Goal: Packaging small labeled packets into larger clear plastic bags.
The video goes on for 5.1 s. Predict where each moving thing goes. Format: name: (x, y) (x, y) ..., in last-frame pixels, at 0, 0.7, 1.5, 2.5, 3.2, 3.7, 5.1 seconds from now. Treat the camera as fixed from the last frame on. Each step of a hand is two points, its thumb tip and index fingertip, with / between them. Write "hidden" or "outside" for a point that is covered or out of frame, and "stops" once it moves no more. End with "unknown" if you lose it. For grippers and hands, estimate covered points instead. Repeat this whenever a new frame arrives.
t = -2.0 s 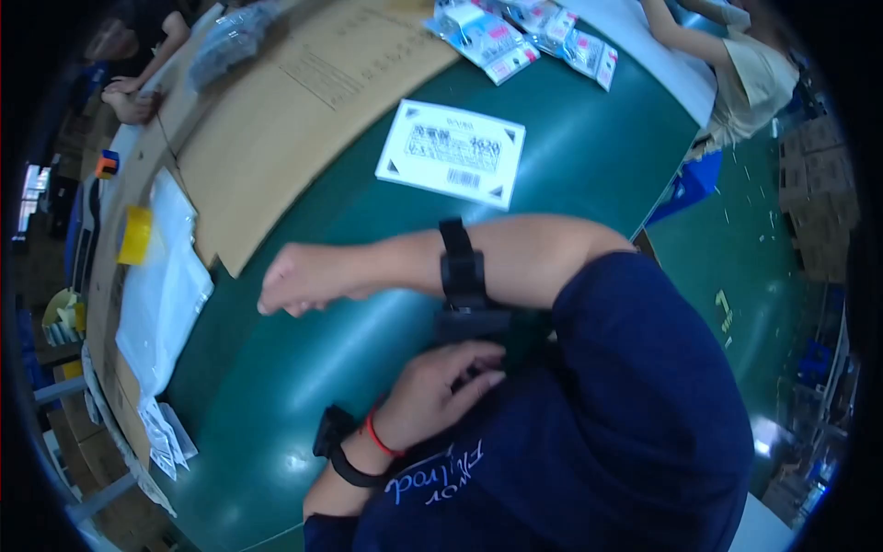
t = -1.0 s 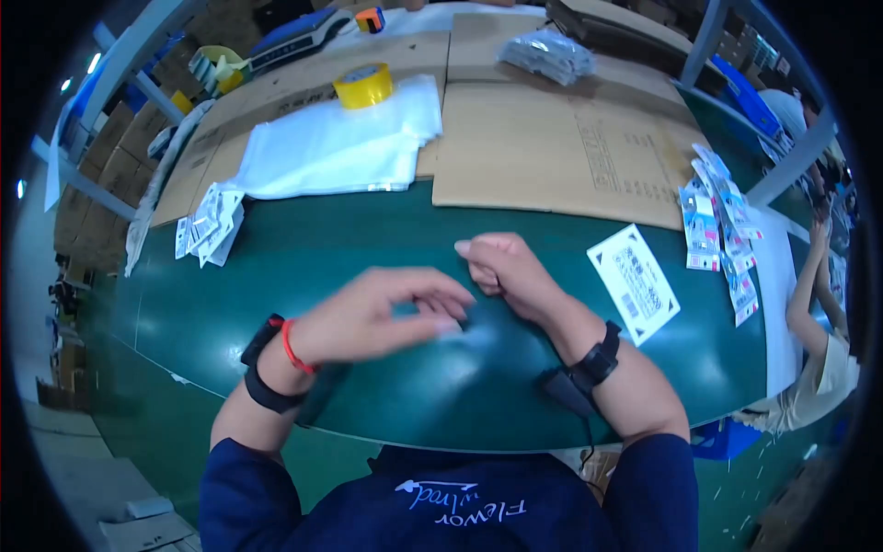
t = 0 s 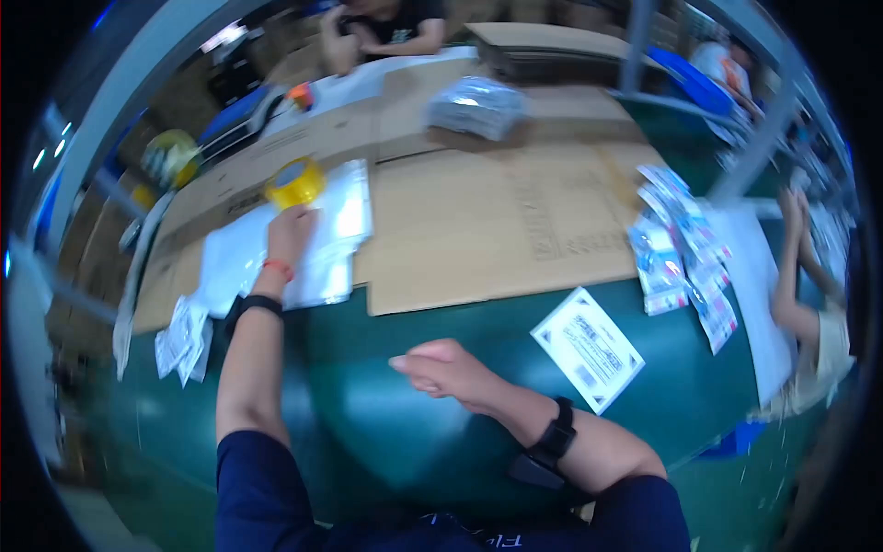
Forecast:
large clear plastic bag: hidden hidden (362, 350) (415, 367) stops
USB charger packet: hidden hidden hidden (592, 322) (606, 273) (417, 319) (446, 329)
left hand: (307, 212)/(308, 209) (282, 200)/(281, 198) (391, 359)/(385, 339) (449, 394)/(449, 347) (495, 404)/(504, 356) (423, 332)/(436, 317) (438, 334)/(449, 312)
right hand: (393, 358)/(426, 378) (377, 354)/(400, 375) (394, 492)/(401, 494) (490, 425)/(478, 387) (623, 309)/(614, 267) (512, 366)/(489, 338) (571, 275)/(557, 286)

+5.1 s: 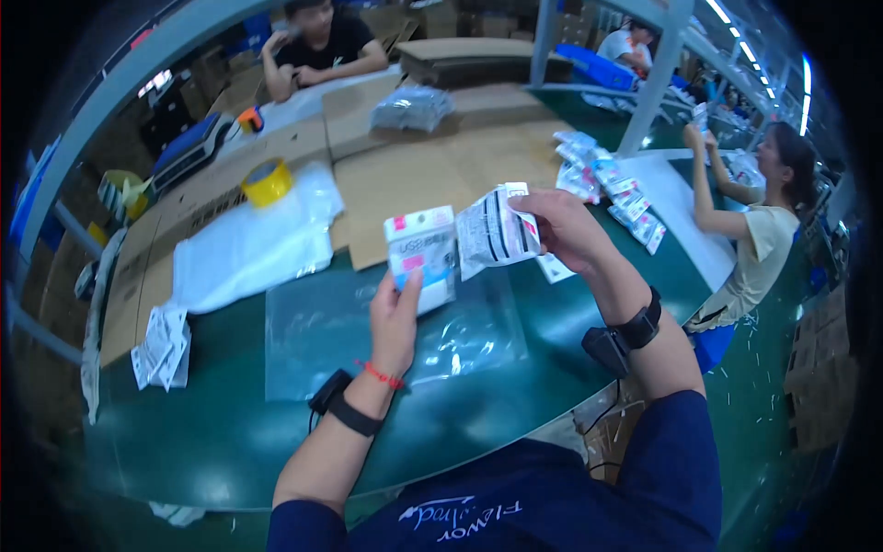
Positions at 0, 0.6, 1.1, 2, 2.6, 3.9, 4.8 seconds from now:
USB charger packet: (422, 258) (443, 301) (434, 314) hidden hidden hidden hidden
USB charger packet: (497, 229) (429, 229) (420, 246) hidden hidden hidden hidden
USB charger packet: hidden hidden hidden (426, 296) (429, 318) (438, 298) (444, 257)
USB charger packet: hidden hidden hidden hidden hidden (600, 177) (453, 325)
USB charger packet: hidden hidden hidden (588, 191) (560, 184) (434, 188) (434, 188)
left hand: (413, 271)/(418, 257) (433, 274)/(439, 254) (438, 283)/(441, 263) (370, 273)/(416, 258) (389, 295)/(408, 287) (397, 277)/(418, 261) (430, 279)/(439, 258)
right hand: (515, 197)/(506, 212) (473, 242)/(454, 211) (448, 287)/(430, 257) (448, 332)/(422, 329) (565, 150)/(582, 129) (588, 181)/(605, 169) (475, 365)/(440, 360)

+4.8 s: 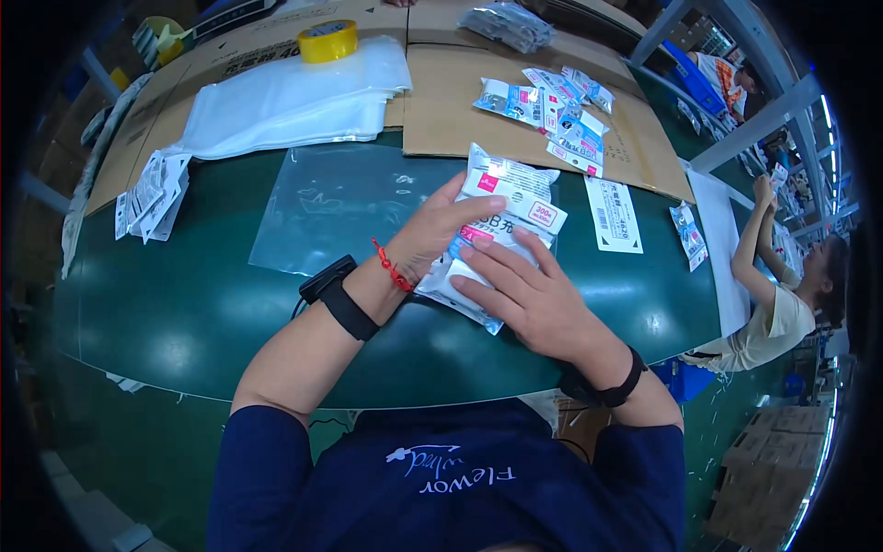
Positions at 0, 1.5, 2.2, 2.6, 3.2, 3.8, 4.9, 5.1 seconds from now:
large clear plastic bag: (386, 221) (386, 221) (402, 222) (387, 223) (408, 238) (422, 243) (425, 271) (437, 284)
USB charger packet: (494, 248) (504, 259) (614, 231) (577, 259) (563, 274) (501, 289) (423, 262) (374, 238)
left hand: (492, 189)/(502, 172) (494, 192)/(481, 160) (520, 232)/(504, 222) (506, 233)/(496, 231) (509, 252)/(505, 247) (549, 320)/(553, 306) (554, 413)/(549, 407) (555, 443)/(551, 433)
right hand: (499, 300)/(467, 281) (519, 254)/(517, 219) (625, 220)/(617, 203) (586, 245)/(577, 229) (564, 264)/(551, 250) (507, 287)/(487, 268) (464, 274)/(455, 260) (413, 258)/(410, 235)

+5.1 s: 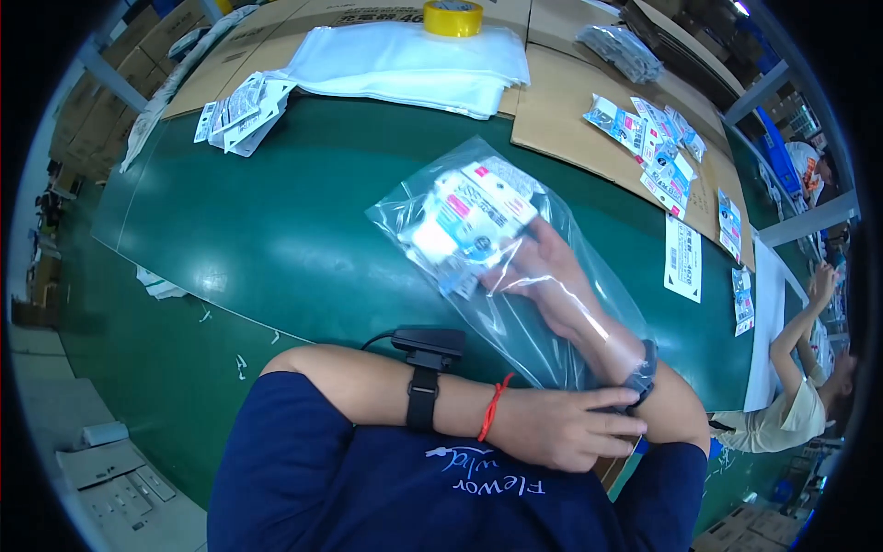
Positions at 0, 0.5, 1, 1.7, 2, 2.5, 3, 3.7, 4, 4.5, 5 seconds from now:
large clear plastic bag: (510, 276) (508, 273) (525, 272) (524, 250) (521, 240) stops
USB charger packet: (469, 214) (451, 200) (446, 193) (443, 169) stops
USB charger packet: (742, 301) (742, 301) (742, 301) (743, 300) (757, 279) (547, 209) (603, 255) (604, 300) (621, 316) (639, 336) (656, 357)
USB charger packet: (617, 126) (617, 126) (617, 126) (617, 126) (617, 126) (617, 126) (609, 114) (645, 283) (651, 273) (664, 280) (662, 297)
left hand: (580, 458)/(579, 448) (596, 366)/(633, 315) (562, 286)/(592, 229) (524, 223)/(532, 172) (574, 251)/(578, 204) (532, 190)/(547, 188) (577, 267)/(579, 247) (599, 306)/(600, 270) (608, 325)/(616, 276) (615, 326)/(613, 296) (590, 316)/(587, 308)
right hand: (505, 242)/(502, 221) (506, 235)/(521, 203) (501, 238)/(495, 194) (732, 272)/(752, 277) (741, 277)/(754, 269) (605, 233)/(602, 174) (598, 123)/(615, 112) (640, 322)/(657, 269) (644, 303)/(647, 276) (667, 317)/(676, 289) (673, 327)/(675, 298)

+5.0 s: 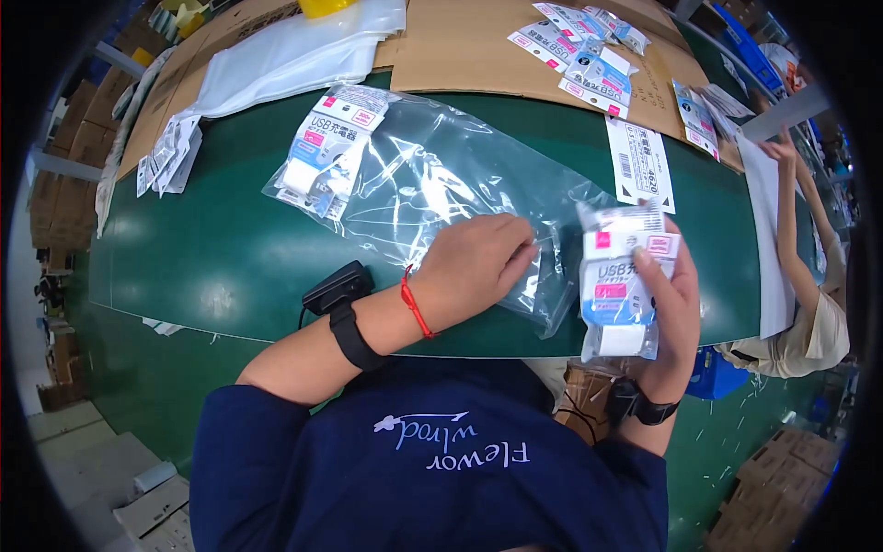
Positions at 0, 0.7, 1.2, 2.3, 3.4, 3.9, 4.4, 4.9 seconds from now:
large clear plastic bag: (435, 193) (432, 197) (419, 196) (417, 218) (430, 217) (479, 209) (465, 203) (461, 208)
USB charger packet: (625, 293) (593, 279) (555, 267) (387, 190) (353, 143) (371, 134) (360, 139) (362, 135)
left hand: (530, 257)/(522, 248) (534, 281)/(527, 277) (542, 308)/(536, 301) (534, 377)/(538, 358) (501, 324)/(506, 288) (348, 143)/(361, 126) (342, 131)/(362, 130) (338, 129)/(360, 129)
right hand: (639, 252)/(641, 215) (585, 251)/(574, 220) (565, 249)/(545, 204) (455, 172)/(452, 170) (430, 157)/(422, 167) (456, 132)/(443, 144) (416, 175)/(413, 191) (410, 169)/(405, 181)

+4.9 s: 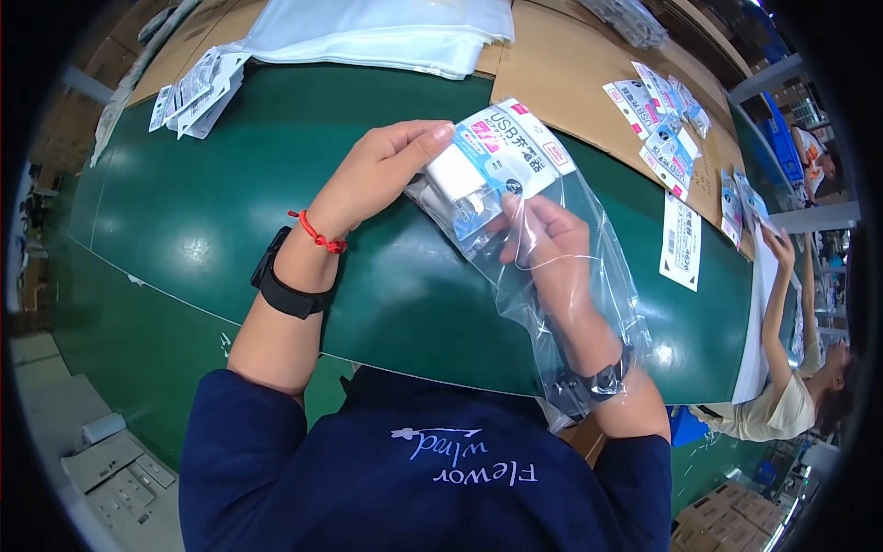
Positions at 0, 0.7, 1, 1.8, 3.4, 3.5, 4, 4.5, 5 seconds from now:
large clear plastic bag: (541, 251) (541, 250) (545, 248) (560, 280) (577, 260) (581, 260) (565, 258) stops
USB charger packet: (497, 159) (495, 162) (497, 162) (507, 160) (476, 133) stops
USB charger packet: (669, 157) (669, 157) (669, 157) hidden (659, 182) (647, 183) (483, 146) (515, 162) (550, 239)
USB charger packet: hidden hidden hidden hidden (670, 122) (670, 122) (670, 122) (625, 106) (664, 116)
left hand: (449, 132)/(456, 134) (457, 146)/(459, 142) (450, 142)/(452, 132) (495, 154)/(500, 99) (542, 234)/(553, 149) (553, 246)/(563, 159) (484, 166)/(496, 139) (504, 165)/(521, 137) (543, 238)/(553, 221)
right hand: (512, 202)/(497, 209) (512, 204)/(510, 213) (541, 185)/(529, 197) (526, 173)/(516, 200) (678, 187)/(688, 148) (672, 184)/(683, 140) (610, 130)/(611, 89) (651, 128)/(647, 85) (698, 33)/outside

